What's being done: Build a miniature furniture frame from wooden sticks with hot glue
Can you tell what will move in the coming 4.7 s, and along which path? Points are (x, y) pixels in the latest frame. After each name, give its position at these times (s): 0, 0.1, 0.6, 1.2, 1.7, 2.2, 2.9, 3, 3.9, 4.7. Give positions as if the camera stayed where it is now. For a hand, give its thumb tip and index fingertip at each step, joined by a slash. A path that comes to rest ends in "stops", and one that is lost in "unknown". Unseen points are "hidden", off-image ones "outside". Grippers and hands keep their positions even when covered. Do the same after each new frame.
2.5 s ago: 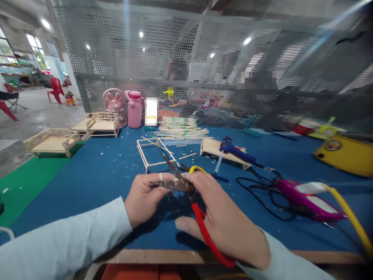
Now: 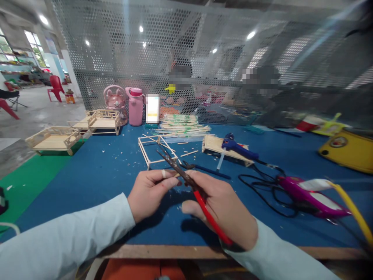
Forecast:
red and yellow handled scissors: (196, 191) (199, 189) (197, 190) (224, 191) (225, 187) (222, 183) (235, 183) stops
short wooden stick: (175, 177) (176, 173) (179, 182) (182, 191) (186, 200) (184, 197) (185, 144) (182, 145) (167, 154) (164, 155)
left hand: (181, 178)/(188, 181) (181, 176)/(185, 179) (179, 178)/(182, 192) (175, 193)/(184, 183) (178, 198)/(185, 197) (178, 199)/(183, 188) (142, 159)/(143, 154) (147, 172)/(148, 163) (155, 154)/(156, 154) (156, 156)/(155, 159)
right hand: (182, 208)/(178, 181) (184, 206)/(180, 181) (176, 212)/(180, 179) (221, 195)/(221, 188) (232, 191)/(222, 180) (231, 184)/(215, 185) (186, 146)/(185, 149) (180, 150)/(180, 153) (179, 153)/(175, 151) (175, 153)/(171, 148)

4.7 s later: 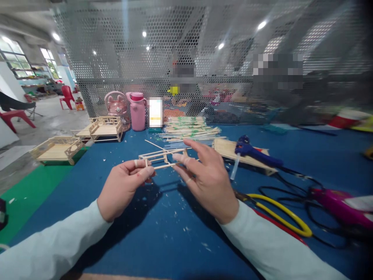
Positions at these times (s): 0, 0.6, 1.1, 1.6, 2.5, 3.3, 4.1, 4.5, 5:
short wooden stick: (165, 166) (171, 167) (166, 168) (165, 168) hidden (174, 171) (170, 197) (169, 197) hidden
wooden stick frame: (163, 159) (162, 157) (162, 156) (163, 158) (165, 155) (168, 155) (168, 168) (168, 168) (171, 164)
left hand: (156, 167)/(155, 169) (155, 159)/(156, 170) (154, 159)/(158, 166) (159, 168)/(155, 167) (157, 163)/(152, 163) (168, 176)/(161, 176) (161, 195)/(162, 161) (165, 196)/(161, 160) (147, 157)/(153, 147)
right hand: (178, 163)/(173, 156) (180, 161)/(177, 160) (175, 162)/(173, 163) (175, 162)/(174, 165) (174, 176)/(173, 167) (188, 153)/(177, 155) (168, 185)/(164, 176) (168, 192)/(162, 179) (184, 181)/(180, 182)

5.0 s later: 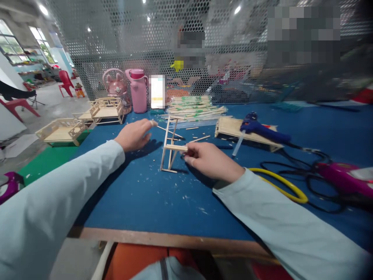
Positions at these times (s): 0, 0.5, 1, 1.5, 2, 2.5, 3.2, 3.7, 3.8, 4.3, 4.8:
red and yellow handled scissors: (252, 172) (252, 172) (252, 172) (252, 172) (252, 172) (252, 172) (248, 177) (248, 176) (249, 177) (248, 191) (220, 194)
short wooden stick: hidden hidden hidden hidden (172, 154) (185, 176) (181, 171) (185, 169) (186, 169) (188, 172) (190, 175)
wooden stick frame: (173, 145) (172, 148) (172, 146) (176, 144) (162, 138) (160, 135) (158, 137) stops
left hand: (149, 138)/(155, 128) (149, 135)/(152, 127) (172, 154)/(180, 134) (167, 150)/(177, 134) (152, 137)/(156, 133) (145, 143)/(156, 134) (194, 175)/(192, 170) (187, 169)/(196, 176) (190, 171)/(195, 177) (190, 169)/(199, 179) (188, 176)/(182, 192)
right hand: (186, 159)/(182, 160) (177, 167)/(175, 162) (173, 159)/(164, 156) (167, 158)/(166, 162) (171, 151)/(171, 154) (181, 172)/(183, 176) (249, 182)/(245, 170) (272, 187)/(255, 168) (277, 195)/(248, 167) (238, 195)/(227, 177) (202, 204)/(201, 183)

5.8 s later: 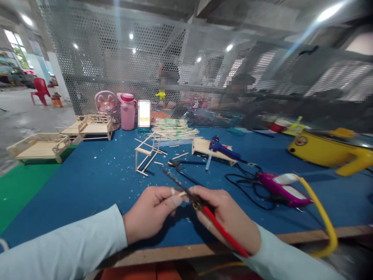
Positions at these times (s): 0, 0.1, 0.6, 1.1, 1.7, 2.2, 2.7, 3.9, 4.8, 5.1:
red and yellow handled scissors: (202, 207) (211, 196) (195, 198) (193, 199) (195, 201) (195, 200) (198, 203) (219, 182) stops
short wooden stick: (181, 194) (177, 188) (176, 187) (174, 186) (176, 188) (173, 185) (177, 191) (178, 199) (156, 157) (152, 166)
left hand: (183, 195)/(179, 213) (181, 187)/(185, 196) (180, 191)/(179, 190) (175, 192)/(180, 193) (175, 194)/(182, 195) (175, 189)/(181, 197) (178, 193)/(179, 207) (179, 203)/(187, 202) (137, 172)/(142, 162) (146, 168)/(149, 169)
right hand: (196, 204)/(191, 207) (198, 198)/(192, 192) (180, 213)/(183, 191) (179, 223)/(179, 190) (178, 226)/(182, 199) (182, 229)/(180, 193) (186, 238)/(182, 196) (228, 187)/(222, 187) (152, 162)/(152, 161) (151, 165)/(151, 164)

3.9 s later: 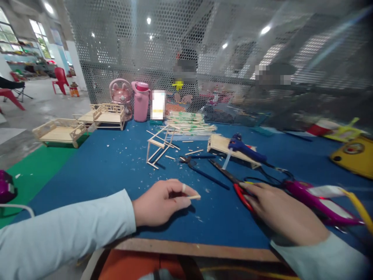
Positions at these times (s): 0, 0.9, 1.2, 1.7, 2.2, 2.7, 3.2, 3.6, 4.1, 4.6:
short wooden stick: (192, 198) (170, 151) (164, 160) (163, 160) hidden hidden hidden hidden (167, 169) (167, 169)
wooden stick frame: (160, 146) (161, 145) (166, 147) (166, 147) (168, 147) (166, 147) (168, 146) (178, 136) (178, 149) (166, 149)
left hand: (192, 201)/(200, 201) (148, 164)/(154, 155) (158, 162)/(161, 163) (157, 163)/(160, 162) (168, 155)/(172, 140) (165, 147)/(164, 148) (163, 134)/(163, 136) (159, 149)/(162, 149) (152, 168)/(156, 170) (145, 165)/(152, 168)
right hand: (249, 191)/(241, 190) (165, 156)/(165, 155) (163, 159)/(163, 158) (162, 159)/(161, 157) (163, 161)/(158, 157) (161, 161)/(158, 158) (175, 149)/(173, 151) (180, 148)/(184, 139) (186, 156)/(178, 148) (193, 162)/(179, 161)

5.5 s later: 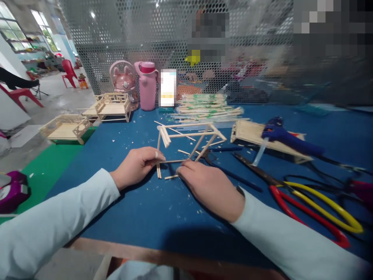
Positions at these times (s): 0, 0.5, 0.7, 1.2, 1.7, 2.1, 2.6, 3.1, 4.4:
short wooden stick: (173, 177) (170, 170) (168, 172) (175, 170) (181, 168) (182, 169) (181, 168) (182, 167) (168, 169)
left hand: (158, 159)/(166, 163) (156, 162)/(167, 167) (157, 164)/(167, 169) (168, 175)/(165, 175) (166, 171)/(165, 175) (166, 170)/(164, 175) (166, 169)/(164, 174) (168, 170)/(166, 174) (160, 156)/(162, 158)
right hand: (184, 175)/(180, 177) (181, 173)/(175, 172) (177, 173)/(172, 171) (176, 174)/(170, 171) (202, 174)/(200, 170) (199, 174)/(199, 171) (196, 172)/(194, 171) (196, 172)/(195, 173) (180, 170)/(175, 168)

